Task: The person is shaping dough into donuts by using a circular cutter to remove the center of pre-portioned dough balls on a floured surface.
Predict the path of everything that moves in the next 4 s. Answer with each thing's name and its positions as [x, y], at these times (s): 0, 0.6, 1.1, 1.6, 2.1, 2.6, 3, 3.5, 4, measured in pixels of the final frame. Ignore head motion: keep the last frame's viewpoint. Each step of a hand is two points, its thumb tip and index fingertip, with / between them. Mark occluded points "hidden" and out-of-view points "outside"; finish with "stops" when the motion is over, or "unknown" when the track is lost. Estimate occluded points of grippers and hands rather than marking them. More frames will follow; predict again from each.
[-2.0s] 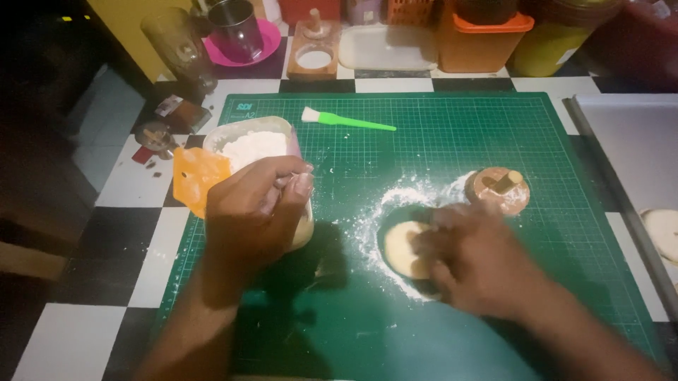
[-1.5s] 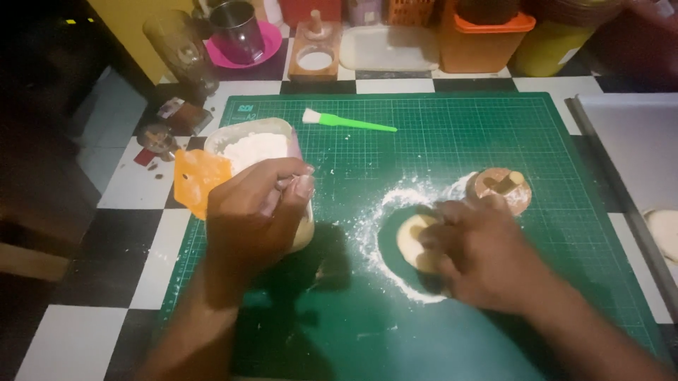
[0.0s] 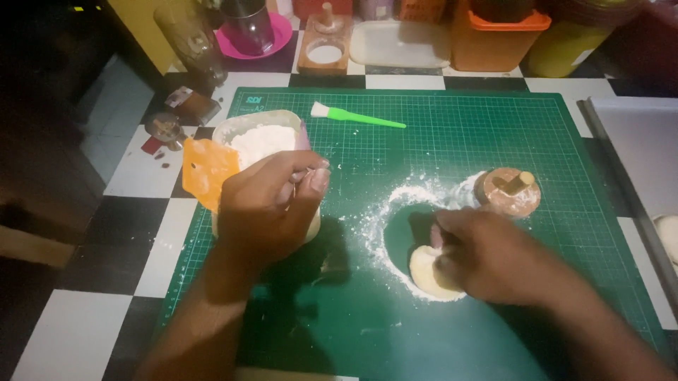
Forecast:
round dough piece: [436, 271] [427, 243] [423, 237] [426, 245] stops
round wooden press with handle: [510, 192] [510, 192] [510, 192] [510, 192] [487, 197] [429, 242] [426, 240] [471, 220] [428, 246]
left hand: [319, 173]/[318, 166] [319, 174]/[314, 168] [314, 173]/[316, 169] [318, 175]/[311, 164] [323, 174]/[313, 164] [324, 171]/[314, 165] [305, 172]/[311, 164] stops
right hand: [443, 260]/[449, 257] [452, 265]/[448, 259] [423, 268]/[438, 266] [443, 262]/[434, 250] [483, 189]/[481, 195] [425, 251]/[423, 232] [424, 250]/[416, 238] [477, 217]/[460, 215] [424, 252]/[421, 246]

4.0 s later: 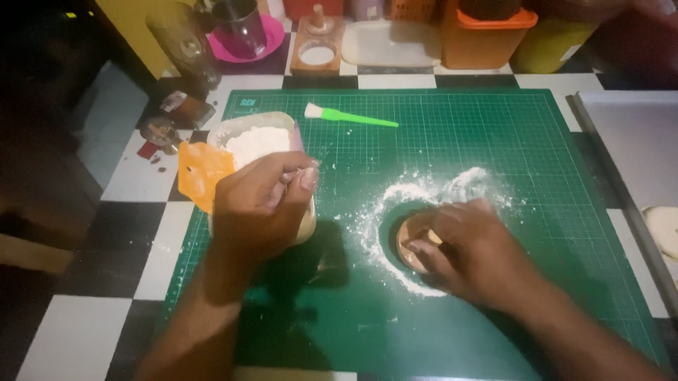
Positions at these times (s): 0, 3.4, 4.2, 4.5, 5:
round dough piece: [426, 245] [426, 245] [426, 245] [426, 245] [436, 259]
round wooden press with handle: [424, 242] hidden [480, 192] stops
yellow round plastic mold: hidden outside [414, 186] [403, 181] [394, 181]
left hand: [303, 175]/[308, 167] outside [403, 190]/[393, 169] [383, 179]/[377, 163] [383, 183]/[378, 168]

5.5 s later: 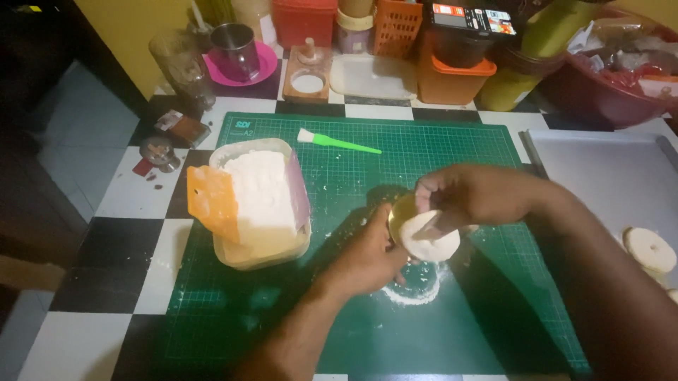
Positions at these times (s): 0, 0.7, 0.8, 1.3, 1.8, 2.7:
round dough piece: [429, 236] [412, 214] [412, 213] [410, 222] [406, 222] [419, 223]
yellow round plastic mold: [408, 218] [412, 219] [412, 217] [409, 225] [405, 226] [420, 225]
left hand: [404, 251]/[402, 212] [405, 253]/[400, 203] [407, 251]/[399, 203] [402, 209]/[400, 214] [397, 203]/[399, 214] [403, 213]/[420, 213]
right hand: [430, 225]/[420, 222] [440, 212]/[430, 193] [435, 223]/[426, 193] [426, 218]/[417, 210] [423, 220]/[413, 217] [446, 209]/[431, 219]

